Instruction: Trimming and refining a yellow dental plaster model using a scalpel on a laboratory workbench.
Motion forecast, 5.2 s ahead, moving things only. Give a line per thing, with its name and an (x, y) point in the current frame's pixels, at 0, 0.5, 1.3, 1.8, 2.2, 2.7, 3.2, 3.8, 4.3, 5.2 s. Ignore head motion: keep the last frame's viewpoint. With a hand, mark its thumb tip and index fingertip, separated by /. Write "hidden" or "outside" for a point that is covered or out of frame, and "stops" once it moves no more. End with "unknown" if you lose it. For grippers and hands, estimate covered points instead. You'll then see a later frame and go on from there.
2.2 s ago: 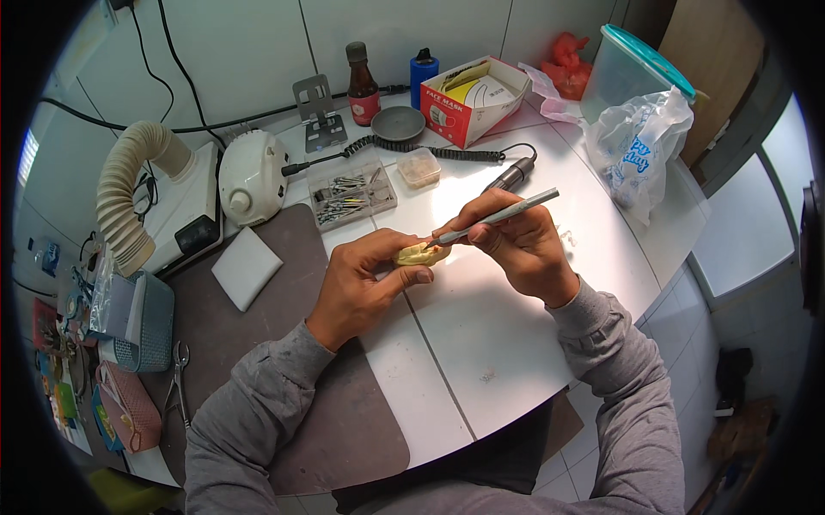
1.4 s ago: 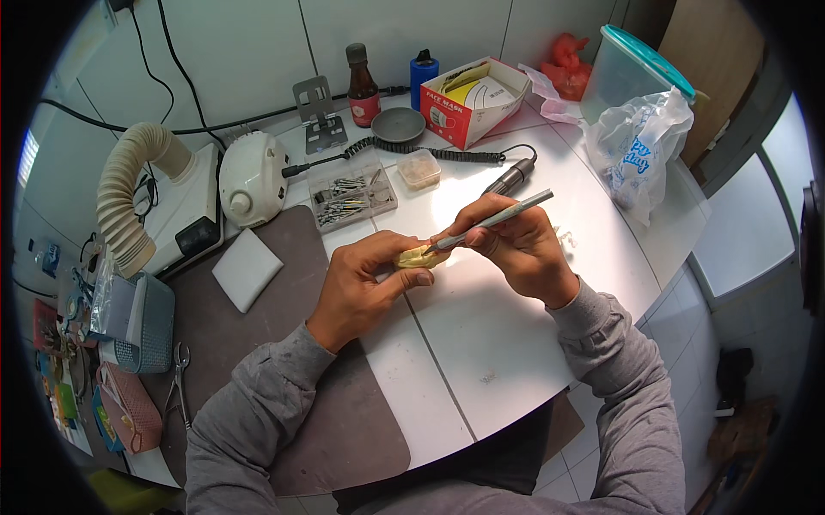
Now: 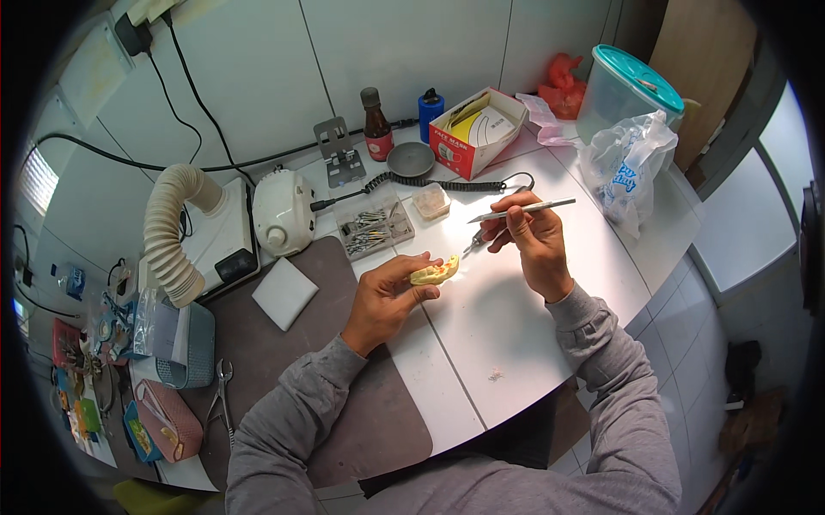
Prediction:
metal scalpel: (521, 210) (513, 237) (483, 265) (480, 264) (481, 265) (480, 265) (480, 265) (480, 266) (479, 265) (474, 273)
left hand: (438, 293)/(440, 267) (440, 294)/(441, 266) (436, 299)/(442, 267) (436, 300)/(423, 234) (436, 301)/(426, 234) (436, 299)/(417, 229) (436, 301)/(426, 233) (436, 302)/(425, 235) (434, 293)/(421, 236) (417, 274)/(420, 246)
right hand: (512, 208)/(493, 206) (484, 232)/(475, 226) (456, 288)/(454, 264) (461, 289)/(461, 272) (462, 288)/(462, 272) (462, 289)/(462, 273) (464, 289)/(464, 273) (463, 289)/(463, 272) (462, 287)/(463, 271) (460, 295)/(457, 282)

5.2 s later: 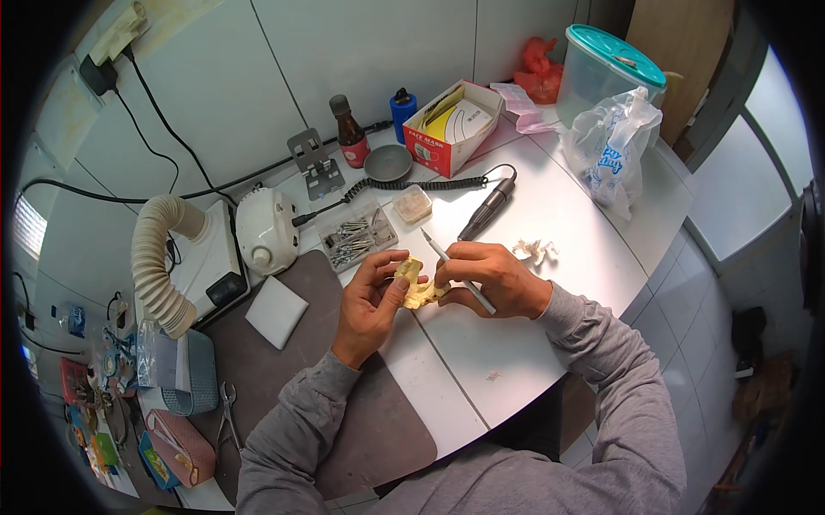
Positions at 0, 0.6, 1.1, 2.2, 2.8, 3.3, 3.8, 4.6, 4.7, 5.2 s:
yellow dental plaster model: (416, 290) (413, 277) (420, 273) (406, 273) (396, 275) (399, 279) stops
metal scalpel: (462, 274) (469, 265) (474, 255) (469, 249) (451, 255) (441, 282) (440, 289) stops
left hand: (404, 281)/(405, 252) (405, 284)/(398, 239) (422, 297)/(422, 274) (420, 293)/(409, 257) (420, 290)/(408, 244) (426, 300)/(410, 250) stops
right hand: (450, 297)/(445, 286) (448, 289)/(445, 270) (445, 270)/(453, 261) (465, 253)/(447, 244) (467, 270)/(451, 269) (450, 288)/(443, 277) (450, 298)/(437, 282) stops

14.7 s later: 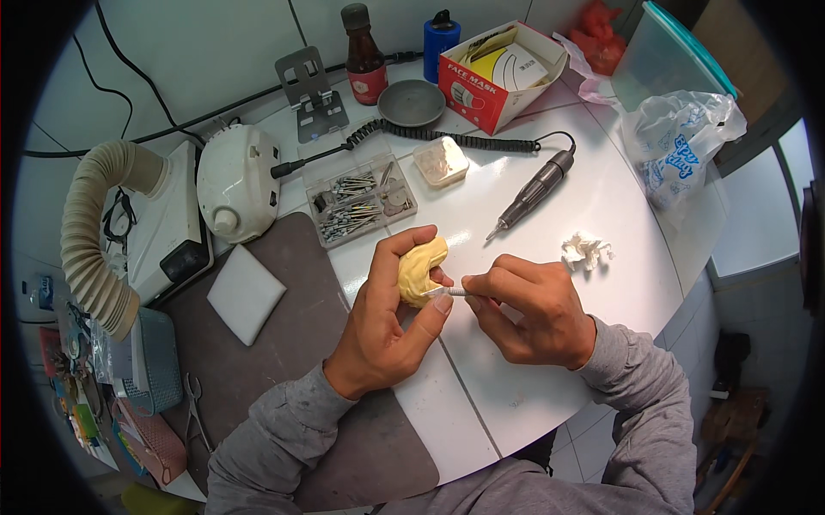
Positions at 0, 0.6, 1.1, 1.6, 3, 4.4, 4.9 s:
left hand: (444, 302)/(430, 232) (441, 295)/(429, 233) (444, 295)/(429, 237) (444, 295)/(423, 234) (443, 298)/(426, 233) (447, 298)/(434, 246) (448, 300)/(438, 248)

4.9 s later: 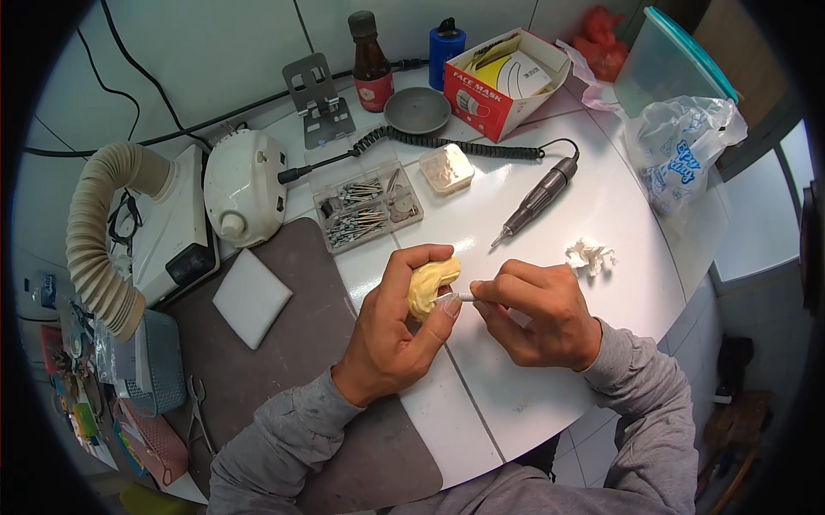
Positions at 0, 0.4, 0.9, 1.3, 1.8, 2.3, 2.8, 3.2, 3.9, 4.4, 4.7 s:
yellow dental plaster model: (427, 285) (426, 286) (425, 282) (425, 282) (422, 273) (427, 255) (431, 250) (435, 256) (428, 253) (424, 246) (425, 245)
metal scalpel: (468, 297) (467, 295) (467, 298) (468, 300) (473, 282) (487, 252) (488, 232) (487, 240) (490, 243) (485, 242) (482, 242)
left hand: (453, 306)/(444, 254) (452, 302)/(444, 257) (448, 305)/(441, 249) (451, 307)/(442, 248) (454, 294)/(438, 242) (448, 275)/(434, 223) (448, 271)/(443, 221) (450, 274)/(450, 233) (433, 271)/(442, 229) (444, 279)/(431, 209) (445, 275)/(428, 206)
right hand: (494, 307)/(482, 291) (492, 303)/(479, 287) (492, 308)/(480, 293) (496, 309)/(479, 292) (489, 290)/(482, 276) (491, 264)/(495, 252) (494, 241)/(502, 237) (487, 252)/(497, 251) (495, 250)/(499, 250) (493, 250)/(501, 253) (489, 251)/(501, 255)

